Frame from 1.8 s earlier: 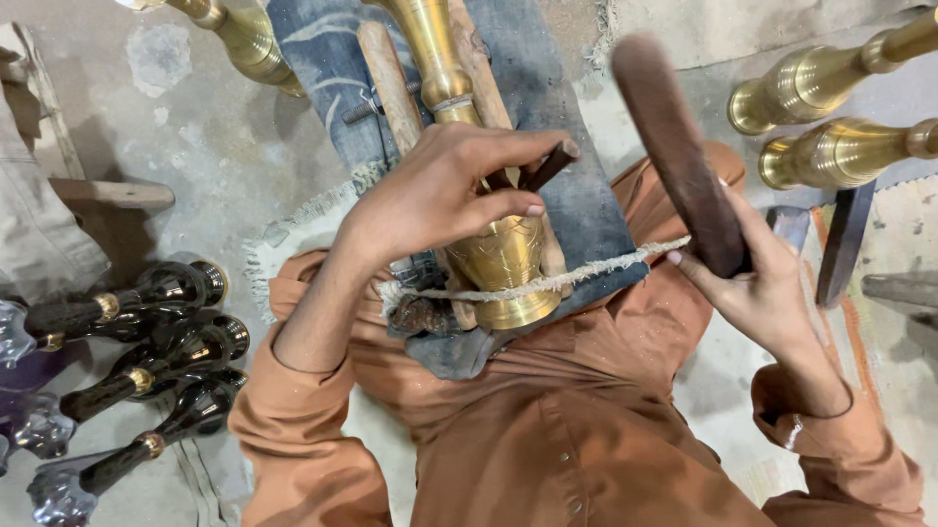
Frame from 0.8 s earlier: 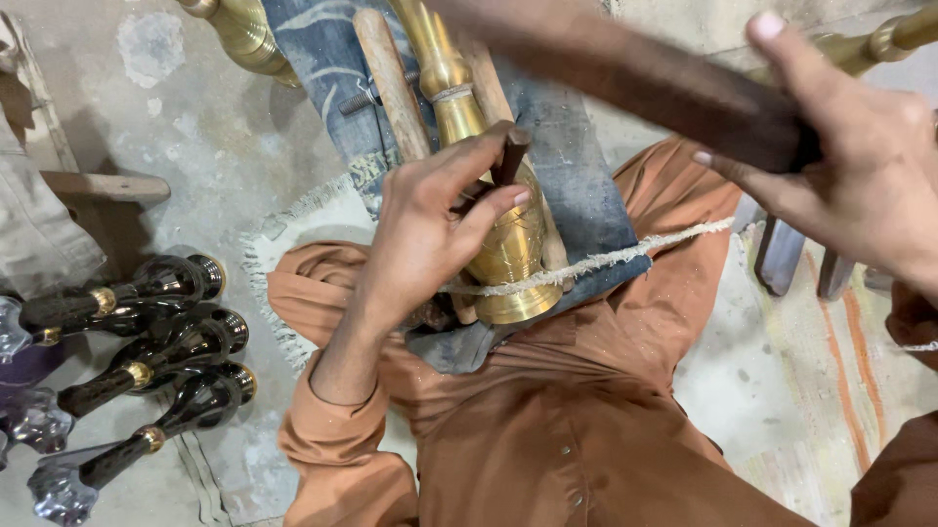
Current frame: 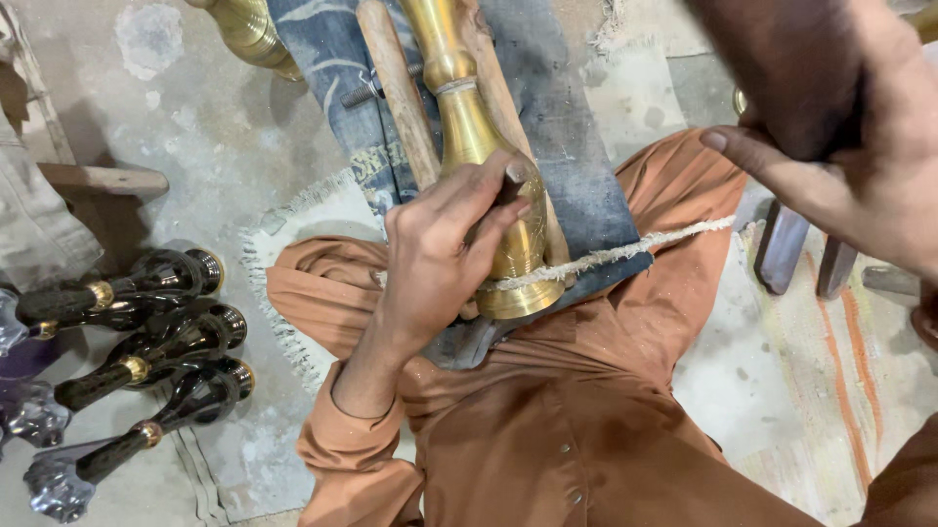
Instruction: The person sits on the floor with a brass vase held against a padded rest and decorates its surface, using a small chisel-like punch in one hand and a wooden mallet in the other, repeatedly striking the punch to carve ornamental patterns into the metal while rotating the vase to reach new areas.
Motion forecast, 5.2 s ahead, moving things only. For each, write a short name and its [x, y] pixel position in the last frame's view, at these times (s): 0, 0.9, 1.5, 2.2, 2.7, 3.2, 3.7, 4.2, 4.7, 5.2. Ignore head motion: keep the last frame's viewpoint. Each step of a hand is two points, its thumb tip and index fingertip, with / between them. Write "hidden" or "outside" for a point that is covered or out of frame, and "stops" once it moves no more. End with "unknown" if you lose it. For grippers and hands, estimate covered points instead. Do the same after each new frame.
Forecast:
dark wooden mallet stick: [777, 62] [609, 124] [609, 164] [684, 125] [745, 81] [624, 119] [625, 137] [616, 142] [606, 111] [635, 72]
small metal punch: [506, 190] [505, 189] [513, 212] [537, 154] [535, 156] [518, 175] [513, 189] [515, 191] [513, 183] [510, 182]
left hand: [518, 204]/[507, 163] [519, 209]/[506, 171] [521, 222]/[520, 189] [540, 191]/[548, 129] [541, 187]/[542, 129] [531, 192]/[524, 142] [524, 197]/[517, 157] [526, 208]/[515, 167] stops
right hand: [727, 145]/[774, 15] [709, 152]/[720, 18] [734, 180]/[732, 84] [772, 195]/[806, 106] [723, 168]/[756, 59] [735, 151]/[766, 35] [750, 155]/[799, 34] [732, 160]/[758, 42] [706, 157]/[725, 30] [717, 167]/[732, 60]

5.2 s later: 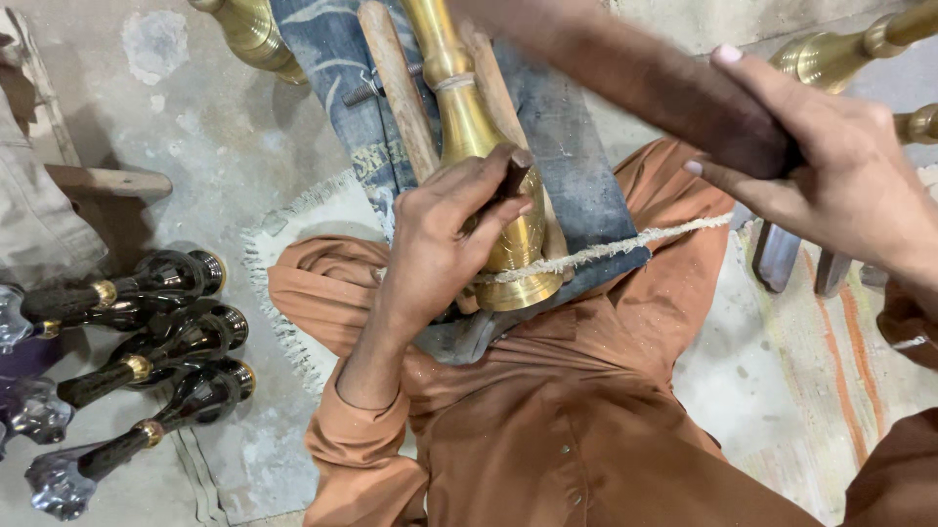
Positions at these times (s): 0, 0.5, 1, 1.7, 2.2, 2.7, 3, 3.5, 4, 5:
dark wooden mallet stick: [630, 70] [648, 148] [661, 180] [651, 156] [766, 140] [828, 108] [688, 142] [643, 98] [622, 101] [604, 131]
small metal punch: [509, 179] [445, 297] [457, 305] [471, 314] [442, 236] [464, 173] [486, 171] [487, 180] [483, 179] [480, 202]
left hand: [525, 204]/[513, 157] [474, 274]/[459, 262] [494, 282]/[497, 258] [489, 317]/[478, 289] [461, 240]/[446, 208] [499, 195]/[474, 142] [511, 191]/[499, 135] [507, 196]/[488, 162] [504, 196]/[486, 166] [503, 208]/[478, 183]
right hand: [712, 163]/[725, 57] [656, 246]/[685, 172] [646, 283]/[675, 225] [638, 270]/[672, 217] [705, 264]/[743, 200] [782, 237]/[831, 164] [800, 216]/[815, 141] [813, 137]/[821, 64] [756, 112]/[765, 48] [736, 125]/[742, 78]

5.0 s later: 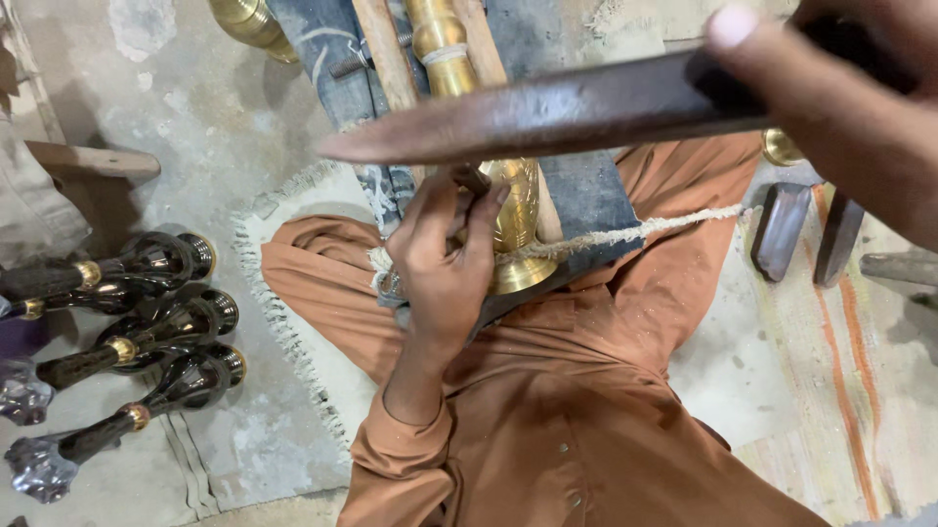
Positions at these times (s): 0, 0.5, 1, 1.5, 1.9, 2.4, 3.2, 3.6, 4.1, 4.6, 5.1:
dark wooden mallet stick: [601, 107] [572, 144] [538, 226] [621, 181] [616, 177] [635, 108] [660, 168] [662, 205] [710, 213] [676, 210] [673, 196]
small metal punch: [472, 181] [464, 219] hidden hidden hidden [511, 174] [558, 166] [568, 185] [576, 204] [573, 174] [573, 182]
left hand: [496, 188]/[470, 161] [492, 201]/[473, 188] [486, 228]/[472, 217] [475, 210]/[452, 184] [483, 213]/[469, 208] [517, 186]/[506, 149] [546, 198]/[566, 151] [545, 210]/[596, 169] [546, 227]/[598, 204] [549, 198]/[612, 152] [545, 204]/[611, 167]
right hand: [737, 100]/[744, 50] [733, 122]/[759, 107] [711, 179]/[774, 144] [742, 152]/[748, 131] [764, 129]/[773, 158] [778, 140]/[795, 48] [702, 224]/[755, 164] [682, 256]/[728, 216] [663, 282]/[702, 248] [676, 279]/[718, 235] [691, 250]/[739, 216]

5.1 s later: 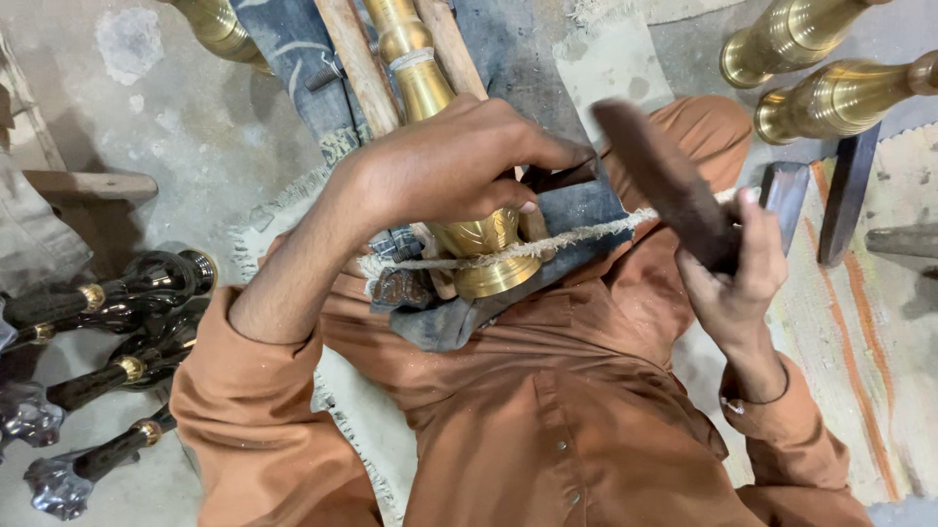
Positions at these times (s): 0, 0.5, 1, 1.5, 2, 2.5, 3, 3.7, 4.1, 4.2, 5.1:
dark wooden mallet stick: [667, 183] [739, 90] [655, 122] [706, 48] [632, 43] [560, 59] [626, 90] [685, 51] [755, 60] [608, 81] [624, 60]
small metal punch: [558, 177] [528, 160] [450, 169] [453, 171] [452, 171] [457, 176] [411, 181] [457, 142] [464, 147] stops
left hand: [533, 201]/[596, 160] [518, 192]/[530, 137] [474, 179]/[438, 135] [476, 178]/[443, 141] [481, 182]/[445, 147] [484, 184]/[445, 155] [455, 181]/[409, 138] [480, 168]/[460, 105] [489, 173]/[466, 121] [488, 173]/[464, 130] [493, 176]/[474, 114]
right hand: [688, 237]/[734, 200] [748, 187]/[785, 122] [778, 157]/[775, 94] [803, 103]/[804, 55] [733, 82]/[730, 45] [736, 73]/[763, 38] [773, 63]/[758, 67] [801, 111]/[809, 60] [798, 110]/[808, 47] [798, 106]/[810, 40] [777, 117]/[783, 37]

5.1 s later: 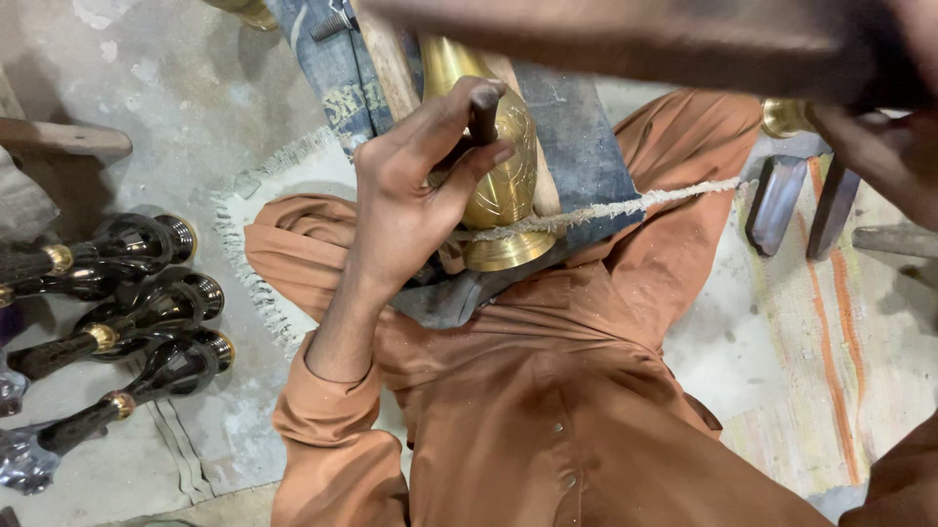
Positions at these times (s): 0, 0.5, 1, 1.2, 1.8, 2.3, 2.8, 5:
dark wooden mallet stick: [645, 35] [807, 50] [616, 81] [618, 86] [654, 95] [668, 156] [719, 182] [447, 88]
small metal punch: [484, 119] [486, 121] [491, 136] [497, 140] [514, 142] [529, 159] [550, 174] [421, 176]
left hand: [504, 148]/[490, 80] [503, 155]/[490, 94] [505, 161]/[495, 109] [508, 167]/[498, 118] [514, 175]/[523, 116] [515, 186]/[541, 129] [519, 187]/[577, 145] [465, 172]/[438, 162]
right hand: [794, 104]/[811, 19] [775, 104]/[780, 9] [786, 108]/[785, 13] [785, 109]/[813, 14] [767, 145]/[806, 74] [738, 182]/[786, 144] [727, 222]/[783, 188] [636, 65]/[509, 16]

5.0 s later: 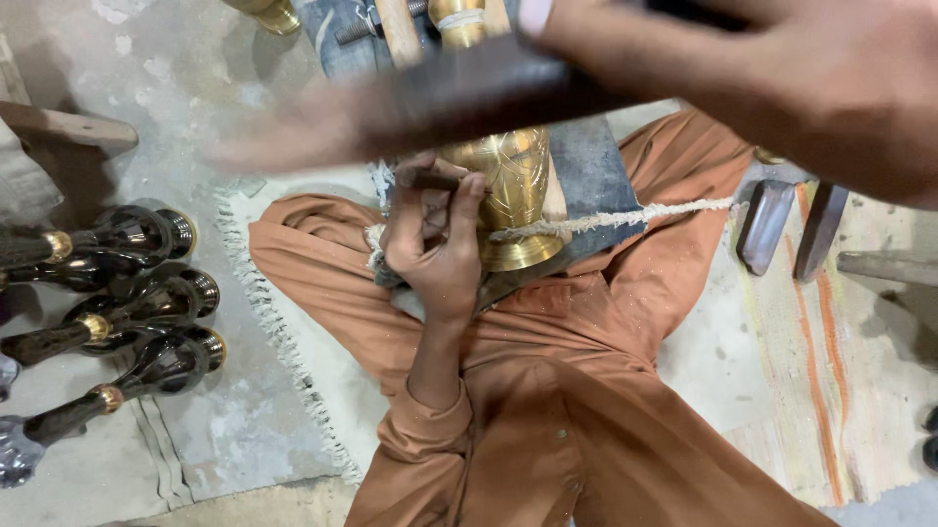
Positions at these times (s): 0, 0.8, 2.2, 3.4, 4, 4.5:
dark wooden mallet stick: [469, 94] [539, 138] [686, 90] [643, 97] [686, 77] [807, 76]
small metal punch: [431, 180] [432, 229] [490, 132] [503, 141] [497, 146] [500, 157]
left hand: [474, 179]/[448, 168] [455, 192]/[425, 178] [502, 161]/[495, 93] [512, 167]/[510, 116] [511, 174]/[514, 108] [503, 181]/[511, 131]
right hand: [648, 82]/[534, 29] [657, 127]/[547, 95] [825, 118]/[852, 55] [794, 126]/[814, 58] [806, 132]/[834, 70] [810, 146]/[842, 83]

